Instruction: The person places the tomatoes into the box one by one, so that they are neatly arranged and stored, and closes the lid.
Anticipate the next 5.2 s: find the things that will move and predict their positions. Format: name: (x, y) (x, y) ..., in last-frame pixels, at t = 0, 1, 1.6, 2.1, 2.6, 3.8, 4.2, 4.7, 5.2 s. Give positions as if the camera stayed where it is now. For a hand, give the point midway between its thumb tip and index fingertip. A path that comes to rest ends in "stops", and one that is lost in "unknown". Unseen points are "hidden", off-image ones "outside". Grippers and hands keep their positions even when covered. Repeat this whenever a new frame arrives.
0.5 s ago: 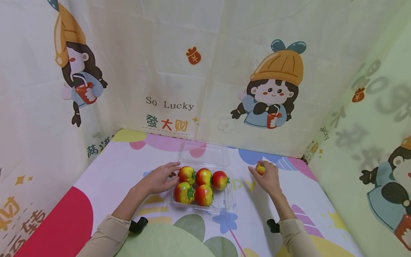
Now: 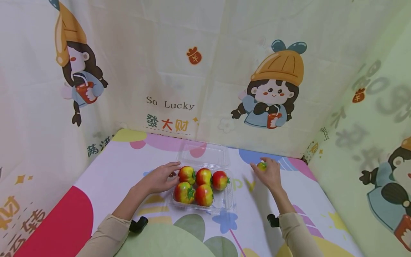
red and yellow tomato: (263, 167) (264, 169) (265, 170) (266, 170) (264, 168) (259, 173) (257, 173) (252, 173) (248, 175)
right hand: (258, 163) (262, 166) (265, 171) (265, 170) (263, 167) (258, 172) (256, 173) (251, 173) (247, 173)

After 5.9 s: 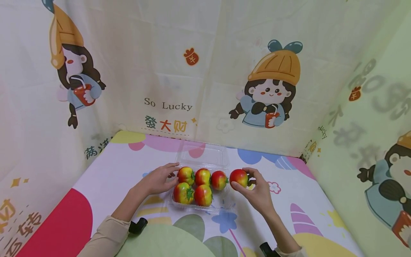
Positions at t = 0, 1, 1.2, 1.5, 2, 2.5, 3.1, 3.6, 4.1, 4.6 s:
red and yellow tomato: (239, 179) (227, 188) (226, 189) (223, 192) (221, 195) stops
right hand: (238, 179) (225, 188) (224, 189) (221, 192) (218, 195) (219, 197) (228, 176) (233, 159) (230, 156) (228, 159)

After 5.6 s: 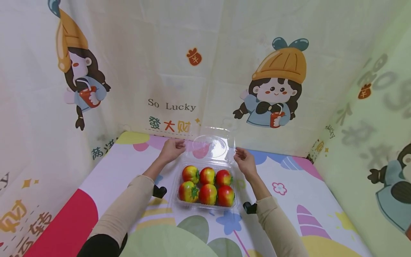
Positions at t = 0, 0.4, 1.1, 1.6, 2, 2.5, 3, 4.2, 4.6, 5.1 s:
clear plastic box's hinged lid: (210, 143) (211, 139) (213, 141) (213, 154) (212, 166) (212, 174) (209, 181) (207, 185) stops
left hand: (183, 146) (184, 143) (182, 150) (176, 154) (174, 160) (175, 170) (175, 179) (174, 205) stops
right hand: (235, 153) (237, 151) (243, 155) (248, 163) (248, 172) (245, 184) (242, 194) (236, 214) stops

